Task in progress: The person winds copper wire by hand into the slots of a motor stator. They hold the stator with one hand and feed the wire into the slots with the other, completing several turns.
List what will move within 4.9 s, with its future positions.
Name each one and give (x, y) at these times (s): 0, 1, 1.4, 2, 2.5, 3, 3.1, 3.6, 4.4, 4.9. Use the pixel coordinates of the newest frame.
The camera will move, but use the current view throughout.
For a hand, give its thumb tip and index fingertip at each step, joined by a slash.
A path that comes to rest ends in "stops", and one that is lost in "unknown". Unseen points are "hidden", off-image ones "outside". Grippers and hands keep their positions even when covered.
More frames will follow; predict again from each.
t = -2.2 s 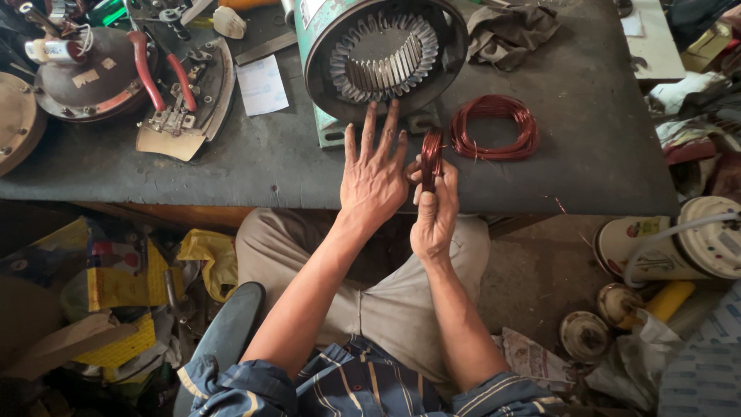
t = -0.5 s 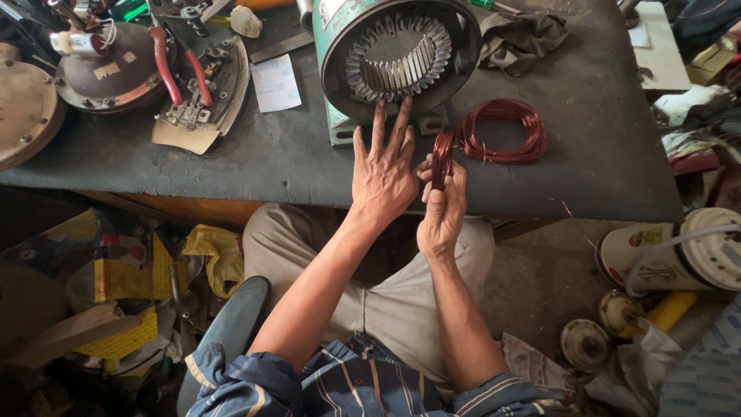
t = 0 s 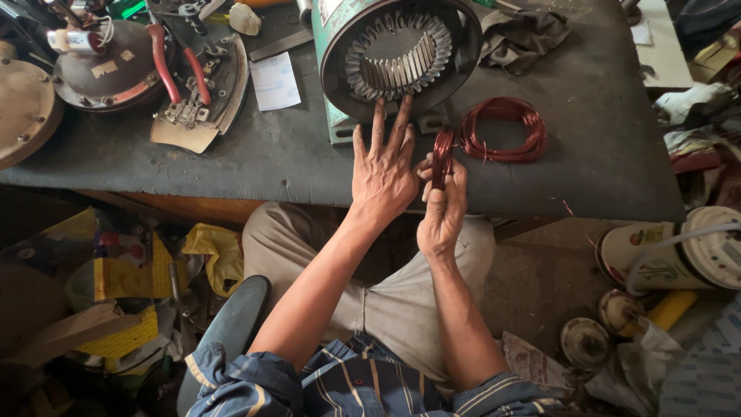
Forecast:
small copper wire coil: (442, 158) (442, 160) (443, 160) (442, 158) (441, 158) (443, 157) (443, 157) (441, 157) (389, 141) (378, 133)
left hand: (431, 160)/(407, 130) (431, 162)/(408, 132) (430, 162)/(408, 132) (429, 162)/(408, 130) (429, 161)/(408, 130) (433, 159)/(409, 129) (432, 160)/(410, 130) (430, 160)/(409, 129) (420, 163)/(419, 129) (416, 158)/(414, 118)
right hand: (439, 191)/(424, 173) (439, 193)/(425, 170) (439, 192)/(423, 175) (439, 193)/(424, 172) (438, 192)/(424, 170) (440, 191)/(427, 167) (440, 190)/(426, 169) (439, 190)/(425, 168) (407, 172)/(411, 156) (391, 159)/(398, 148)

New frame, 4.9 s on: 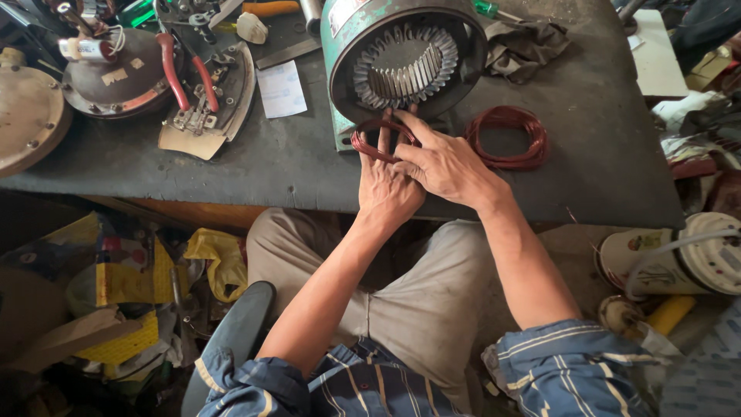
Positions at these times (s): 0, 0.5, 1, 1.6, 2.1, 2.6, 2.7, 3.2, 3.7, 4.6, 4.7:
small copper wire coil: (384, 140) (383, 139) (383, 138) (390, 136) (395, 134) (400, 133) (395, 136) (396, 138) (405, 133) (406, 82) (407, 80)
right hand: (397, 167)/(403, 155) (393, 166)/(401, 156) (392, 165)/(401, 154) (394, 161)/(401, 147) (399, 159)/(404, 144) (403, 164)/(413, 149) (399, 165)/(409, 154) (396, 166)/(407, 157) (404, 158)/(414, 143) (389, 108)/(401, 104) (388, 109)/(404, 100)

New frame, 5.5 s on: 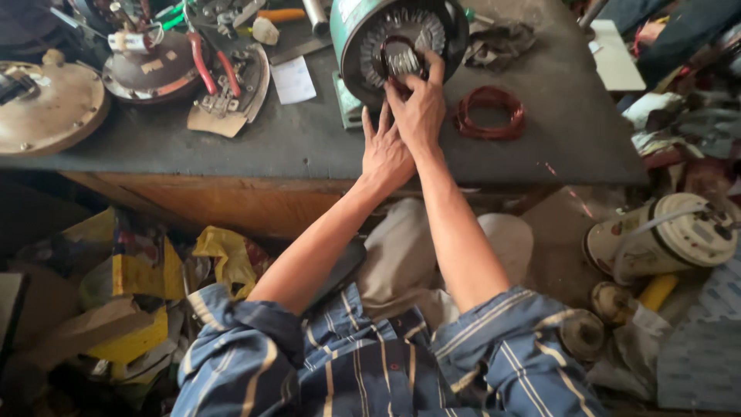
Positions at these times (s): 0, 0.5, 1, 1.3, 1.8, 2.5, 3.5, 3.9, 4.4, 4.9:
small copper wire coil: (401, 63) (403, 64) (401, 77) (401, 82) (404, 92) (402, 92) (399, 91) (399, 83) stops
green motor stator: (398, 44) (398, 44) (393, 49) (391, 61) hidden hidden hidden hidden hidden hidden
left hand: (426, 145)/(423, 106) (321, 39)/(316, 20) (323, 43)/(333, 33) (312, 26)/(339, 41) unknown
right hand: (387, 81)/(397, 75) (387, 89)/(391, 83) (388, 97)/(397, 95) (388, 103)/(394, 99) (385, 106)/(393, 96) (383, 103)/(391, 85) (384, 105)/(390, 87) (382, 98)/(390, 84) (380, 104)/(384, 76) (379, 95)/(383, 73)

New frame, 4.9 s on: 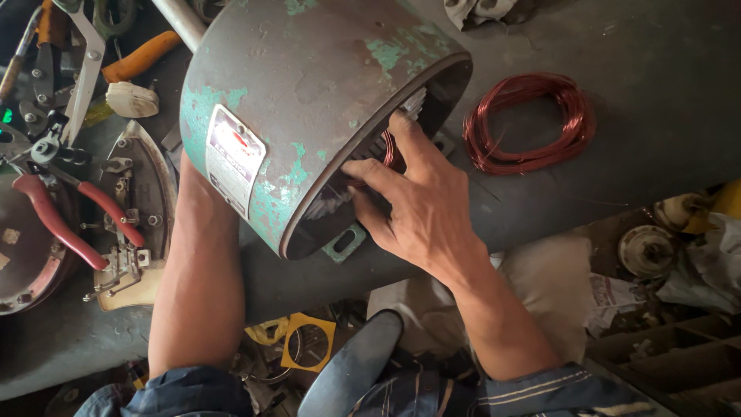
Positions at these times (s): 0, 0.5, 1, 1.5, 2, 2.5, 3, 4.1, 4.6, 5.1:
small copper wire coil: (380, 158) (379, 155) (379, 155) (365, 156) (376, 167) (366, 175) (370, 171) (358, 166) stops
right hand: (356, 190)/(350, 162) (356, 188)/(344, 158) (357, 186)/(350, 156) (359, 188)/(337, 152) (361, 191)/(355, 173) (362, 192)/(369, 181) (358, 191)/(348, 166) (348, 180)/(342, 152) stops

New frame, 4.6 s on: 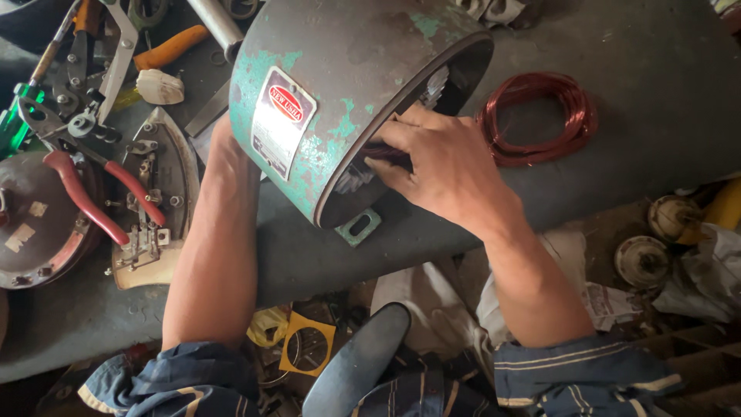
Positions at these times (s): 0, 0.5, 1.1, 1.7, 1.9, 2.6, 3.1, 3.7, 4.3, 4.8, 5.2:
small copper wire coil: (384, 151) (385, 150) (384, 146) (386, 147) (391, 148) (399, 153) (395, 163) (395, 163) (392, 168) (382, 161) (398, 148)
left hand: (285, 86)/(295, 84) (280, 91)/(288, 90) (283, 81)/(297, 76) (278, 82)/(292, 73) (282, 84)/(297, 73) (302, 95)/(322, 74) (306, 99)/(324, 74) (294, 98)/(315, 75) (284, 86)/(299, 73) (271, 88)/(285, 80) (264, 91)/(277, 85)
right hand: (373, 166)/(369, 133) (374, 160)/(367, 138) (370, 154)/(370, 135) (379, 163)/(374, 134) (380, 160)/(383, 143) (387, 168)/(391, 151) (388, 176)/(391, 155) (385, 174)/(393, 157) (383, 175)/(389, 163) (383, 175)/(383, 153) (379, 178)/(370, 150)

